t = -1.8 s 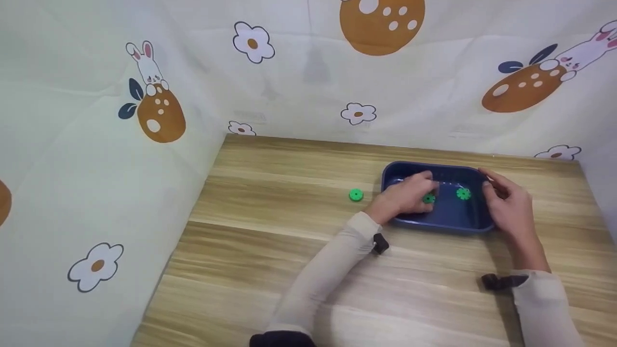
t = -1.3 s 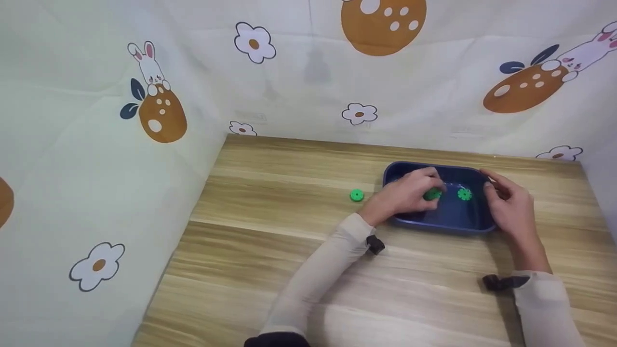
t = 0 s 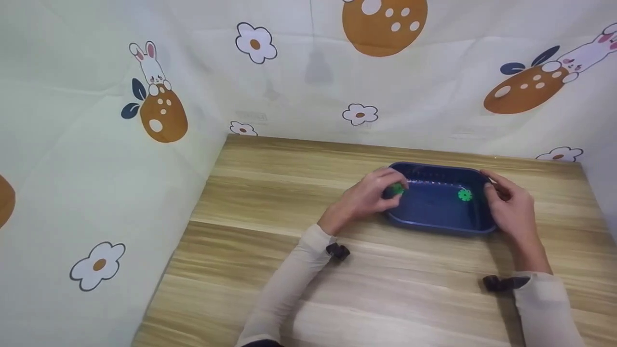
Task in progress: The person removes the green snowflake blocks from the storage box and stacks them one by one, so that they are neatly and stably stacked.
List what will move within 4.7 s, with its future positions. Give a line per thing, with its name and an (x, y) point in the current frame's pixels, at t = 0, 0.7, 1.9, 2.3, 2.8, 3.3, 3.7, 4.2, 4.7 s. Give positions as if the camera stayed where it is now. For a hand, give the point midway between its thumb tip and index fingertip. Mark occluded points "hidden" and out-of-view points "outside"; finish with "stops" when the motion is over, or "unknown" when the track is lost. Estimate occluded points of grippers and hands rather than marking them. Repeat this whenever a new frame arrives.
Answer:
green snowflake block: (396, 189) (368, 181) (357, 195) stops
left hand: (399, 195) (368, 187) (358, 199) (358, 199) (359, 200) (361, 198) (377, 190) (409, 190) (435, 196)

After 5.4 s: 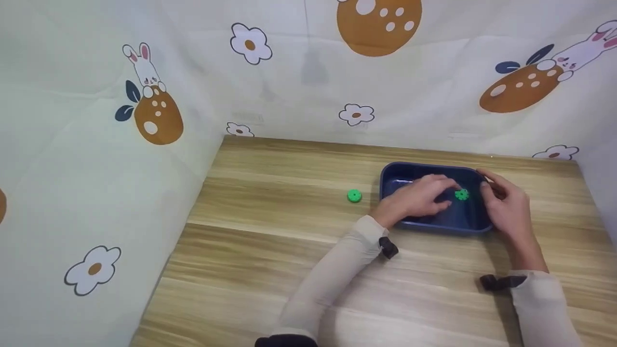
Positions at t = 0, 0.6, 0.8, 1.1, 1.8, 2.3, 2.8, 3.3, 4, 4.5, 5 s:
green snowflake block: (462, 194) (462, 195) (460, 198) (455, 203) (452, 203) (453, 201) (453, 201) (444, 202) (424, 196) (412, 188) (396, 180)
left hand: (452, 200) (463, 203) (460, 206) (456, 207) (453, 209) (456, 208) (456, 208) (448, 208) (428, 201) (415, 193) (397, 185)

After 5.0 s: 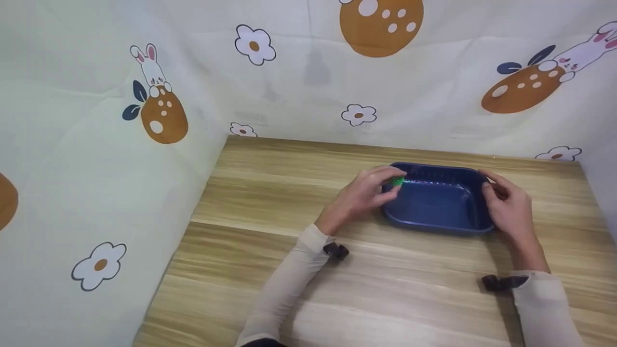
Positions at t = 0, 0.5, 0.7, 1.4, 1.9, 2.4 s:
green snowflake block: (398, 180) (383, 177) (376, 179) (354, 189) (357, 194) (357, 195)
left hand: (399, 185) (384, 180) (376, 181) (357, 193) (358, 197) (357, 198)

